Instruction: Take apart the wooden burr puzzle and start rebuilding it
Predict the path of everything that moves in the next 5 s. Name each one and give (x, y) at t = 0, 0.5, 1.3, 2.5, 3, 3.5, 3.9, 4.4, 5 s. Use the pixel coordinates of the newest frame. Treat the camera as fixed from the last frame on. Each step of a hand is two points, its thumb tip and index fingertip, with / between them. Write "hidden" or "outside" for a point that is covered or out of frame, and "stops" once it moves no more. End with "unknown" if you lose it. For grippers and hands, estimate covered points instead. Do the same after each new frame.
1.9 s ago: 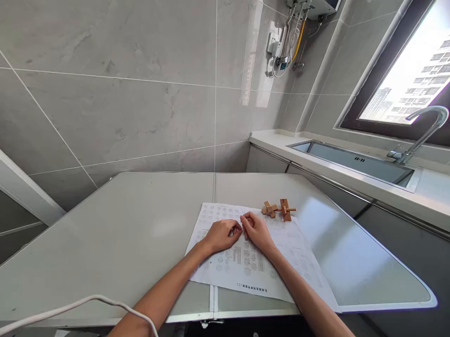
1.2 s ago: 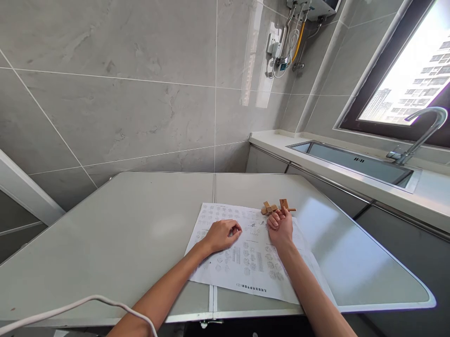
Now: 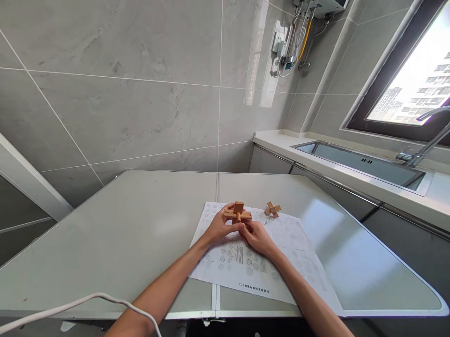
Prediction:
flat wooden slat with C-shaped notch: (238, 211) (240, 215) (242, 218) (244, 218) (222, 206) (214, 207) (211, 208) stops
flat notched wooden slat: (237, 215) (236, 218) (236, 219) (241, 210) (245, 209) (240, 215) stops
flat wooden slat with central slot: (238, 217) (241, 220) (242, 222) (246, 209) (249, 211) (245, 216) stops
left hand: (246, 227)/(243, 205) (248, 234)/(240, 207) (250, 239)/(241, 208) (248, 226)/(249, 219) (227, 205)/(226, 208) (221, 208)/(217, 213) (216, 209)/(213, 214) (213, 209)/(205, 212) (237, 211)/(234, 220)
right hand: (238, 224)/(242, 235) (248, 213)/(253, 226) (248, 213)/(248, 223) (252, 209)/(254, 222) (255, 208)/(260, 221) (250, 212)/(255, 224) (249, 213)/(250, 225) (248, 213)/(251, 227) (248, 213)/(243, 221)

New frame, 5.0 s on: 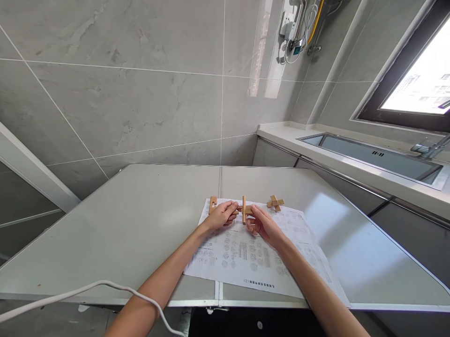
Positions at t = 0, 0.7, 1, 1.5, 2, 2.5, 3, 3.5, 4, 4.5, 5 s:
flat notched wooden slat: (241, 210) (242, 211) (242, 211) (243, 210) (241, 208) (238, 211) (238, 213) (235, 213) (227, 208) (220, 204) (213, 201)
flat wooden slat with central slot: (244, 210) (253, 210) (253, 209) (256, 209) (259, 209) (248, 219) (249, 220) (242, 215) hidden hidden hidden
left hand: (240, 204)/(236, 213) (240, 203)/(236, 212) (239, 203)/(237, 212) (240, 204)/(237, 213) (236, 201)/(236, 209) (235, 209)/(238, 208) (239, 215)/(237, 213) (242, 218)/(239, 210) (231, 211)/(234, 202) (222, 207)/(227, 198) (232, 214)/(240, 207)
right hand: (251, 206)/(245, 213) (255, 205)/(252, 211) (255, 206)/(254, 211) (256, 206)/(258, 210) (258, 206)/(261, 212) (249, 217)/(248, 210) (252, 217)/(251, 210) (247, 216)/(244, 211) (244, 219)/(237, 211) (244, 217)/(237, 211) (248, 214)/(242, 213)

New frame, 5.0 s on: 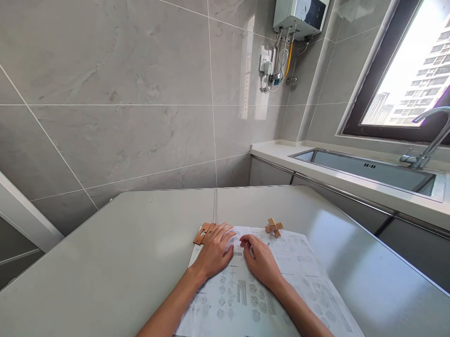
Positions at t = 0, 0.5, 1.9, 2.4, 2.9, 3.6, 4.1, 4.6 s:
small notched wooden block: (274, 227) (274, 227) (234, 237) (233, 237) (233, 236) (234, 239) (229, 235) (228, 234)
left hand: (231, 246)/(239, 236) (232, 247)/(240, 243) (240, 245)/(238, 227) (243, 249)/(236, 224) (243, 246)/(236, 225) (244, 249)/(237, 228) (237, 236)/(232, 224) (239, 241)/(232, 225)
right hand: (247, 245)/(241, 244) (254, 237)/(260, 225) (246, 234)/(243, 245) (244, 236)/(239, 236) (237, 243)/(234, 241) (235, 243)/(234, 241) (234, 246)/(231, 236) (244, 234)/(239, 239)

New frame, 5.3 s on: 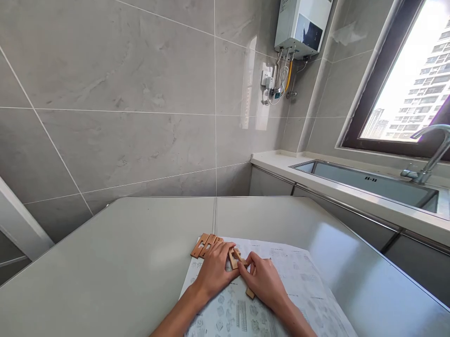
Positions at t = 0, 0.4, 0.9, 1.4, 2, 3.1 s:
small C-shaped wooden block: (238, 256) (242, 262) (241, 260) (242, 265) (240, 263) (232, 261)
small light wooden block: (250, 292) (250, 292) (250, 292) (256, 261) (248, 257) (237, 255)
left hand: (242, 267)/(240, 248) (243, 270)/(245, 255) (247, 274)/(244, 257) (245, 276)/(246, 257) (243, 272)/(244, 251) (238, 266)/(241, 248)
right hand: (241, 263)/(248, 272) (241, 264)/(249, 275) (242, 260)/(252, 279) (262, 241)/(258, 253) (247, 254)/(246, 252) (241, 260)/(238, 256)

